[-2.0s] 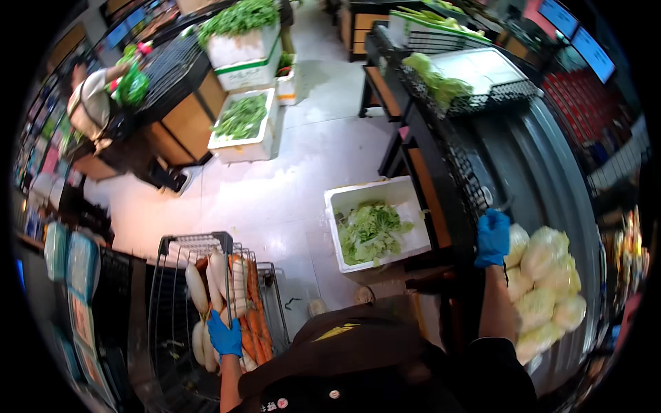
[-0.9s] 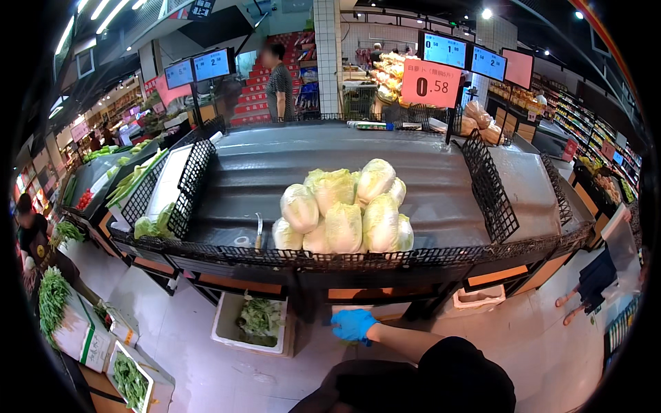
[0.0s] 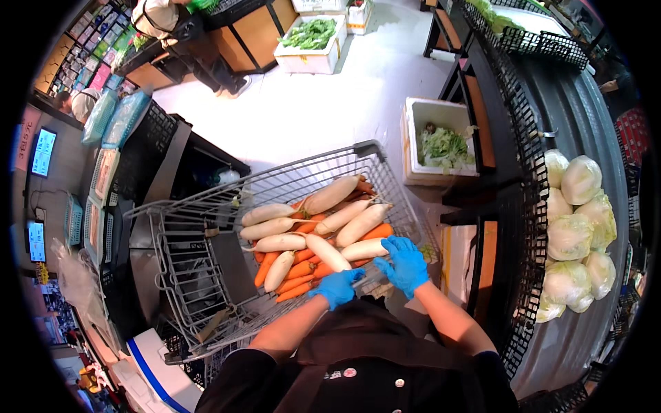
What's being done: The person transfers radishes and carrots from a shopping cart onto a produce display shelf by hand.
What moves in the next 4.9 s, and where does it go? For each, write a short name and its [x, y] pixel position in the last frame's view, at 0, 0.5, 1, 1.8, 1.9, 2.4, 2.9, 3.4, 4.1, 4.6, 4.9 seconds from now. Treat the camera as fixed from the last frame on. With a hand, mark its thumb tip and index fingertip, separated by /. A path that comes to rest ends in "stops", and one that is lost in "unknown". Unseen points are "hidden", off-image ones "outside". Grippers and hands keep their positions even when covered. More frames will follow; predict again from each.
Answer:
metal shopping cart: [284, 248] [292, 269] stops
slender white radish: [327, 253] [327, 253] [339, 281] [405, 268] [418, 279] [562, 317] [540, 314] [545, 331] stops
stubby white radish: [362, 224] [362, 224] [373, 261] [407, 284] [431, 305] [550, 363] [522, 326] [518, 325] [540, 349] stops
tapered white radish: [366, 249] [366, 249] [366, 249] [366, 249] [366, 249] [366, 249] [366, 249] [366, 249] [366, 249] [370, 285] [364, 283]
left hand: [348, 288]/[357, 271] [334, 286]/[334, 275] [348, 289]/[320, 283] [368, 222]/[355, 201] [368, 221]/[357, 198] [523, 269]/[533, 235] [518, 297]/[540, 276] [483, 230]/[486, 221] [276, 262]/[278, 256] [286, 288]/[274, 267] [285, 253]/[284, 232]
right hand: [373, 263]/[382, 243] [390, 285]/[393, 261] [390, 273]/[389, 267] [383, 243]/[379, 238] [411, 248]/[406, 240] [519, 315]/[516, 300] [512, 291]/[500, 295] [499, 298]/[499, 305] [403, 303]/[412, 281] [376, 299]/[377, 281] [370, 307]/[371, 296]

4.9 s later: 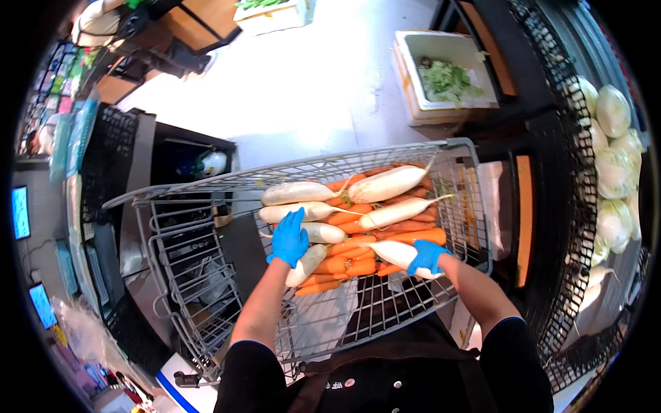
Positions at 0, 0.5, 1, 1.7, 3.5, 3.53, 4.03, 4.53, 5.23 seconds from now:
tapered white radish: [405, 256] [460, 251] [551, 320] [574, 264] hidden hidden hidden hidden [586, 287]
long white radish: [296, 213] [289, 222] [431, 187] [572, 247] hidden hidden hidden hidden [593, 271]
large blemished white radish: [297, 192] [297, 192] hidden hidden [322, 222] [329, 226] [404, 244] [457, 254] [492, 273]
plump white radish: [318, 233] [318, 233] [318, 233] [318, 233] [318, 233] [318, 233] [320, 230] [331, 235] [370, 235]
left hand: [296, 230]/[289, 207] [307, 216]/[304, 199] [389, 150]/[363, 74] [570, 231]/[579, 217] [314, 235]/[330, 239] [322, 240]/[337, 243] [308, 237]/[307, 212] [311, 244]/[339, 240] [381, 252]/[397, 232]
right hand: [404, 273]/[402, 259] [452, 279]/[423, 254] [526, 326]/[524, 292] [552, 236]/[556, 256] [348, 243]/[346, 223] [349, 242]/[346, 224] [413, 232]/[395, 224] [469, 231]/[436, 228] [479, 249]/[462, 239]

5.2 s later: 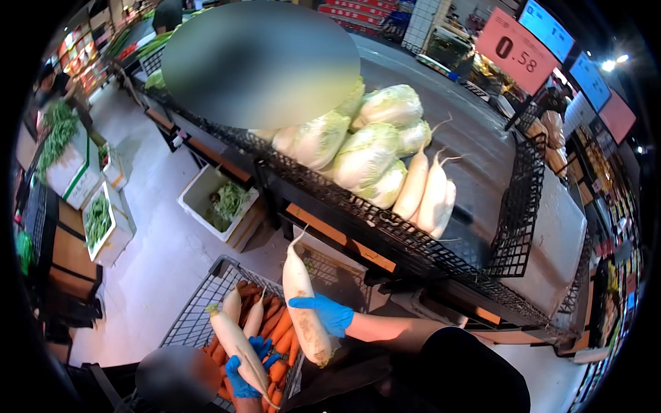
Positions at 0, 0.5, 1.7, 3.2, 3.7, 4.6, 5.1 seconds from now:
tapered white radish: [432, 196] [432, 196] [440, 197] [430, 220] hidden hidden hidden
large blemished white radish: [306, 308] [325, 300] hidden [342, 275] [328, 275] [306, 282] [310, 291]
plump white radish: [239, 349] [292, 313] hidden [311, 318] [301, 317] [282, 319] [289, 321]
small white radish: [239, 394] [239, 394] [239, 394] [239, 394] [250, 386] [233, 370] [211, 383]
left hand: [229, 357]/[245, 336] [272, 327]/[288, 294] unknown
right hand: [286, 302]/[283, 303] [303, 308]/[313, 279] [442, 199]/[428, 195] [340, 263]/[317, 268] [323, 265]/[303, 278] [299, 273]/[286, 281] [304, 289]/[297, 296]

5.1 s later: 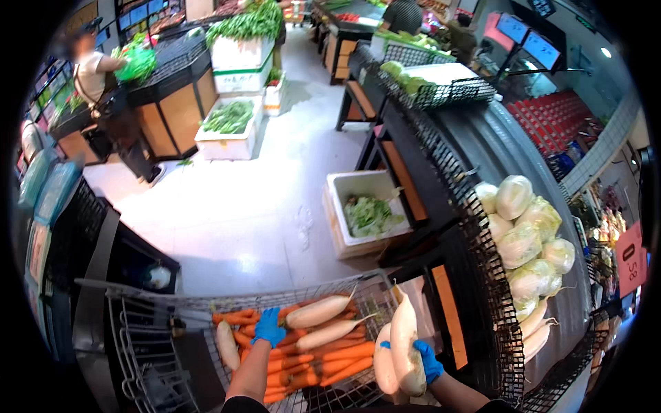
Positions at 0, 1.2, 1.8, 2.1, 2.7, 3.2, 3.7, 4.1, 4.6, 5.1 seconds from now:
stubby white radish: [541, 344] [541, 344] [541, 344] [541, 344] [541, 344] [541, 344] [541, 344] [541, 344] [541, 344] [514, 349]
tapered white radish: hidden hidden hidden hidden hidden [518, 340] [519, 335] [521, 336] [530, 365] [527, 361]
long white radish: [527, 321] [527, 321] [527, 321] [527, 321] [527, 321] [527, 321] [514, 316] [526, 311] [538, 318] [527, 322]
large blemished white radish: [407, 346] [406, 340] [405, 341] [353, 352] [222, 334] hidden hidden hidden hidden hidden
plump white radish: [385, 359] [392, 358] [389, 358] [351, 369] [247, 344] hidden hidden hidden hidden hidden
left hand: [279, 329]/[271, 309] [238, 310]/[228, 318] [239, 347]/[211, 338] [233, 350]/[204, 343] [234, 344]/[223, 332] [418, 301]/[423, 286] [478, 330]/[502, 303] [506, 302]/[498, 303] [510, 328]/[509, 307] [503, 333]/[498, 310]
right hand: [409, 341]/[387, 341] [415, 333]/[393, 335] [408, 339]/[384, 342] [352, 351]/[335, 355] [318, 364]/[317, 351] [493, 337]/[508, 343] [482, 336]/[495, 339] [491, 334]/[498, 333] [507, 374]/[506, 361] [488, 339]/[512, 334]

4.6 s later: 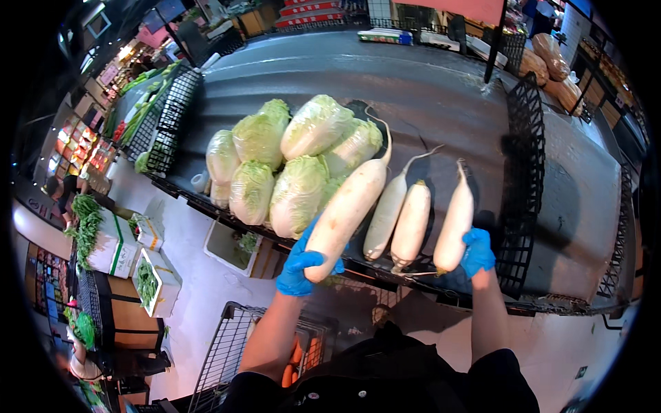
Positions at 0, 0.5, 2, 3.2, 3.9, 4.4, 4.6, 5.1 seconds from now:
metal shopping cart: [268, 351] [268, 351] [268, 351] [268, 351] [264, 389] [282, 392] stops
slender white radish: [385, 215] [385, 215] [374, 217] [369, 213] stops
tapered white radish: [454, 224] [441, 226] [441, 226] [436, 203] hidden hidden hidden hidden
long white radish: [345, 215] [332, 236] [283, 280] [279, 297] [263, 387] [280, 380] stops
pair of orange carrots: [301, 346] [301, 346] [301, 346] [301, 346] [301, 346] [332, 337] [334, 338] [334, 346]
left hand: [316, 262]/[326, 219] [302, 281]/[313, 238] [258, 333]/[269, 292] [276, 346]/[274, 300] [287, 400]/[275, 394] [307, 376]/[299, 369] [311, 372]/[304, 367] [332, 388]/[332, 368]
right hand: [457, 235]/[448, 218] [396, 223]/[423, 187] [361, 189]/[387, 170] [430, 194]/[446, 182] [324, 323]/[316, 313] [343, 320]/[331, 309] [346, 323]/[337, 312] [329, 357]/[330, 352]

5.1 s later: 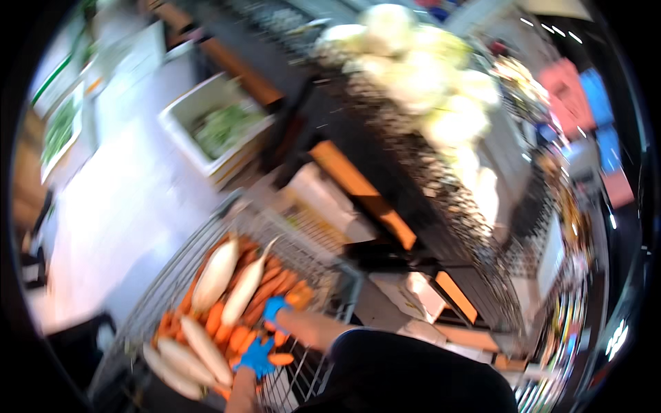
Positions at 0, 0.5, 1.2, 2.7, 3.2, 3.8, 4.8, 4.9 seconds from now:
metal shopping cart: [222, 320] [222, 320] [183, 325] [307, 337] [334, 351] [305, 358] stops
pair of orange carrots: [284, 315] [285, 318] [463, 329] [511, 308] [499, 314] [511, 315] stops
orange carrot: hidden hidden hidden hidden hidden [331, 368] [322, 384] [322, 386]
left hand: [271, 368]/[271, 342] [276, 379]/[276, 359] [292, 372]/[273, 362] [376, 379]/[348, 377] [392, 389]/[365, 387] [331, 380]/[322, 358] [328, 389]/[323, 374] [327, 390]/[322, 375]
right hand: [271, 327]/[269, 321] [269, 339]/[253, 321] [456, 320]/[412, 305] [492, 310]/[502, 285] [488, 312]/[494, 294] [388, 367]/[379, 359] [335, 354]/[334, 351] [336, 356]/[335, 355]

